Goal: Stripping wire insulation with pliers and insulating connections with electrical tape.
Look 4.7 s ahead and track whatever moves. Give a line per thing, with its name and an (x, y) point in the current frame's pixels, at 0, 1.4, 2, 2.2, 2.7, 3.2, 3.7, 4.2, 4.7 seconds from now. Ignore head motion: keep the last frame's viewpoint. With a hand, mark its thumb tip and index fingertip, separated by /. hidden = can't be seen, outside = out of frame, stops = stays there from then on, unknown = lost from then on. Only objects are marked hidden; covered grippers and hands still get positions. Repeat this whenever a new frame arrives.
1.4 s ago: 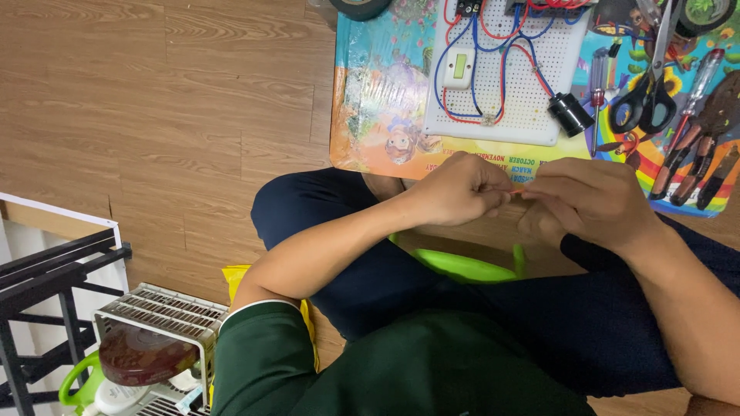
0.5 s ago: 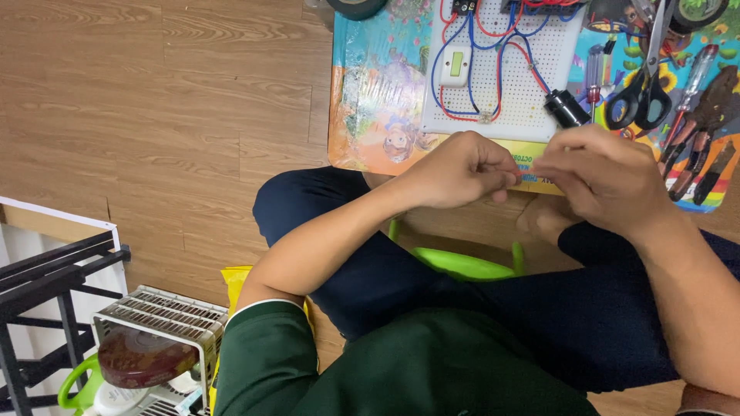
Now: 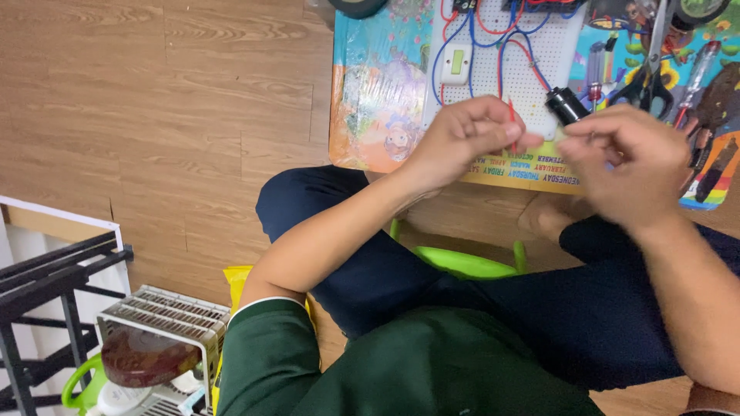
short red wire: (512, 116) (513, 123) (494, 119) (485, 111) (485, 108) (483, 116) (495, 146) stops
rusty pliers with orange-black handles: (710, 116) (710, 116) (683, 129) (687, 125) (683, 137) outside (599, 217) (568, 203) (579, 209)
left hand: (519, 136)/(518, 140) (529, 126)/(527, 130) (507, 124)/(517, 126) (502, 116)/(510, 116) (504, 109)/(512, 111) (508, 122)/(512, 132) (513, 145)/(515, 166) (509, 143)/(499, 168) (514, 154)/(514, 166)
right hand: (559, 141)/(570, 132) (664, 134)/(701, 162) (670, 145)/(700, 151) (676, 134)/(700, 147) (655, 149)/(703, 151) (731, 163)/outside (726, 172)/(717, 187) (688, 172)/(689, 184) (709, 180)/(696, 192)

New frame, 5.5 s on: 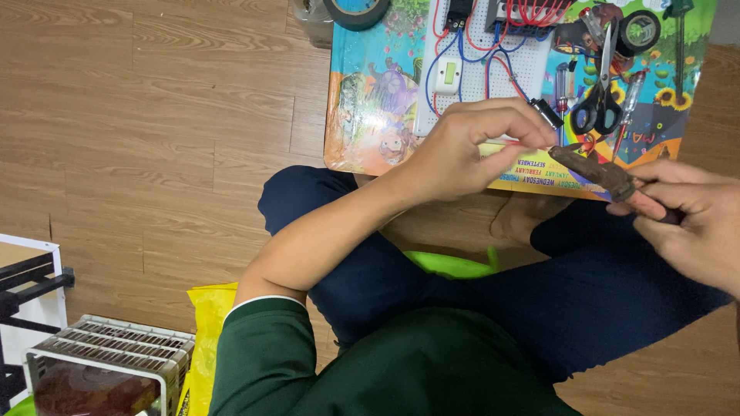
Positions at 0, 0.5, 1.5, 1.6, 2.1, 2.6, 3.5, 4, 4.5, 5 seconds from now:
short red wire: (520, 143) (526, 152) (517, 157) (518, 156) (534, 167) (504, 79) (482, 42) (535, 68) (547, 79) (527, 73)
rusty pliers with orange-black handles: (616, 183) (640, 169) (627, 179) (625, 179) (604, 191) (685, 121) (651, 119) (694, 95) stops
left hand: (533, 144)/(538, 152) (535, 158)/(540, 151) (538, 164)/(501, 181) (538, 163)/(508, 178) (534, 163)/(547, 162) (503, 81)/(510, 79) (487, 61)/(494, 44) (540, 78)/(544, 71) (552, 69)/(554, 68) (525, 50)/(537, 50)
right hand: (639, 209)/(611, 199) (666, 180)/(664, 178) (638, 176)/(665, 185) (663, 162)/(663, 185) (624, 202)/(624, 209) (662, 145)/(659, 136) (613, 149)/(632, 139) (535, 108)/(541, 99) (542, 89)/(537, 104) (585, 61)/(584, 58)

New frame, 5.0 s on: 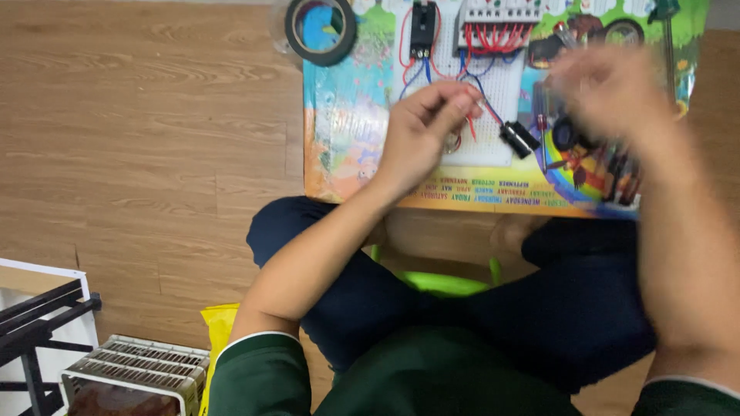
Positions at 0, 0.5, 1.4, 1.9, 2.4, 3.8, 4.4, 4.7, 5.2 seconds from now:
short red wire: (471, 121) (452, 100) (462, 158) (468, 153) (467, 147) (502, 156) stops
small black electrical tape roll: (622, 36) (623, 40) (506, 146) (497, 168) (517, 180) (528, 178) (528, 182) stops
left hand: (466, 101)/(479, 98) (449, 101)/(457, 97) (480, 145)/(478, 142) (467, 158)/(473, 161) (474, 153)/(471, 159) (493, 166)/(497, 145) stops
right hand: (551, 89)/(551, 85) (620, 59)/(628, 45) (502, 170)/(509, 162) (477, 188)/(511, 164) (504, 202)/(525, 157) (517, 159)/(517, 146) (515, 164)/(511, 152) stops

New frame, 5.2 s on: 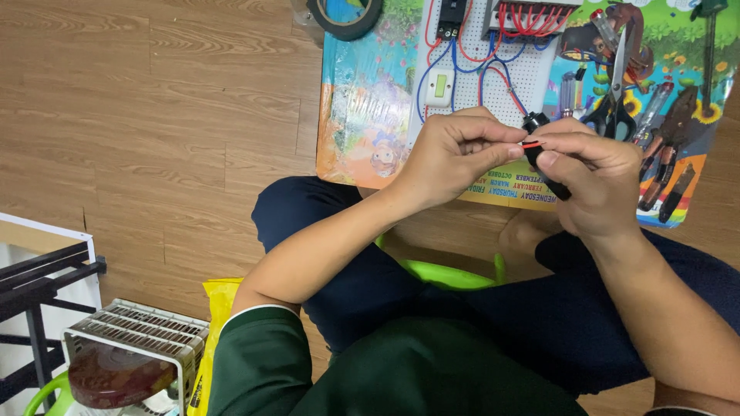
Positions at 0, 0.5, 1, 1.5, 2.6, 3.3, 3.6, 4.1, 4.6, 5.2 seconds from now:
short red wire: (527, 144) (526, 147) (525, 148) hidden hidden (520, 151) (518, 128) (512, 137) (517, 151) (504, 167)
small black electrical tape roll: (550, 174) (544, 176) (540, 176) (562, 132) (511, 165) (507, 171) (512, 156) (551, 150) (566, 155) (566, 162)
left hand: (519, 152)/(525, 134) (516, 153)/(524, 138) (517, 152)/(523, 148) (512, 147)/(528, 144) (516, 146)/(507, 155) (509, 152)/(504, 157) (513, 135)/(510, 133) (506, 135)/(517, 137) (518, 152)/(529, 146) (522, 149)/(525, 150)
right hand: (540, 156)/(535, 141) (533, 164)/(534, 139) (532, 164)/(535, 142) (539, 135)/(538, 144) (532, 138)/(532, 151) (519, 158)/(534, 139) (514, 164)/(532, 104) (535, 176)/(562, 108) (547, 177)/(571, 114) (549, 183)/(572, 121)

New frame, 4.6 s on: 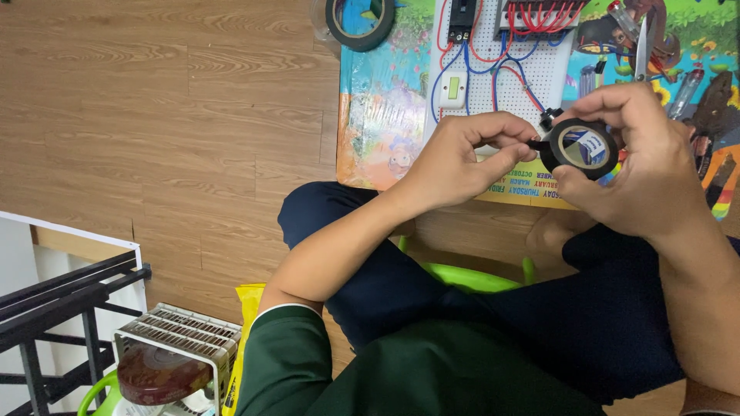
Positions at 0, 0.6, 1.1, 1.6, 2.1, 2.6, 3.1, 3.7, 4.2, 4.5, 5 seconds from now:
short red wire: (526, 147) (514, 163) (500, 165) (499, 150) (496, 136) (485, 109) (501, 124) (510, 136) (510, 137) (508, 139) (489, 121)
small black electrical tape roll: (579, 149) (580, 155) (560, 153) (554, 130) (556, 100) (530, 56) (555, 67) (565, 84) (564, 85) (563, 86) (535, 60)
black-handled scissors: (641, 72) (641, 72) (641, 72) (641, 72) (650, 89) (695, 150) (538, 187) (540, 185) (543, 182) (544, 183) (706, 131)
left hand: (527, 148)/(539, 141) (531, 145)/(534, 146) (514, 151)/(516, 150) (501, 129)/(498, 134) (493, 112)/(492, 117) (477, 86)/(480, 91) (492, 99)/(494, 110) (502, 111)/(507, 121) (502, 111)/(507, 123) (500, 112)/(505, 120) (484, 99)/(490, 102)
right hand: (561, 172)/(582, 107) (563, 178)/(583, 115) (542, 177)/(558, 108) (617, 116)/(668, 128) (623, 115)/(669, 143) (673, 187)/(666, 184) (536, 251)/(543, 226) (525, 239)/(544, 227) (529, 239)/(548, 230) (529, 238)/(553, 235) (670, 150)/(649, 168)

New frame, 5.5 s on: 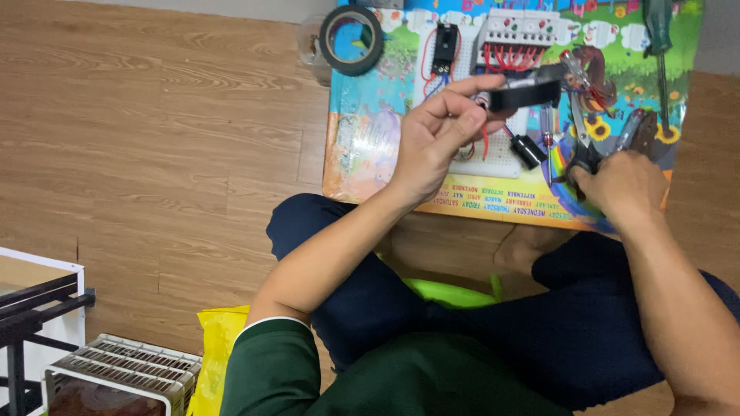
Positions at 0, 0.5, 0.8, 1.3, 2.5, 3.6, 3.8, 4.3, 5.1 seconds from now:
short red wire: (484, 139) (507, 173) (522, 167) (520, 150) (526, 157) (522, 166) (517, 171) (521, 164) (503, 179)
small black electrical tape roll: (524, 92) (549, 149) (619, 99) (632, 70) (668, 70) stops
left hand: (479, 114)/(486, 118) (515, 155)/(511, 160) (525, 157)/(525, 159) (514, 137)/(515, 137) (520, 154)/(520, 148) (516, 159)/(522, 151) (515, 161)/(520, 159) (515, 159)/(517, 157) (504, 176)/(504, 177)
right hand: (570, 167)/(602, 188) (558, 175)/(558, 138) (600, 135)/(609, 113) (625, 88)/(629, 67) (517, 153)/(529, 154) (518, 170)/(518, 178) (512, 177)/(511, 185) (517, 165)/(517, 174) (495, 193)/(493, 209)

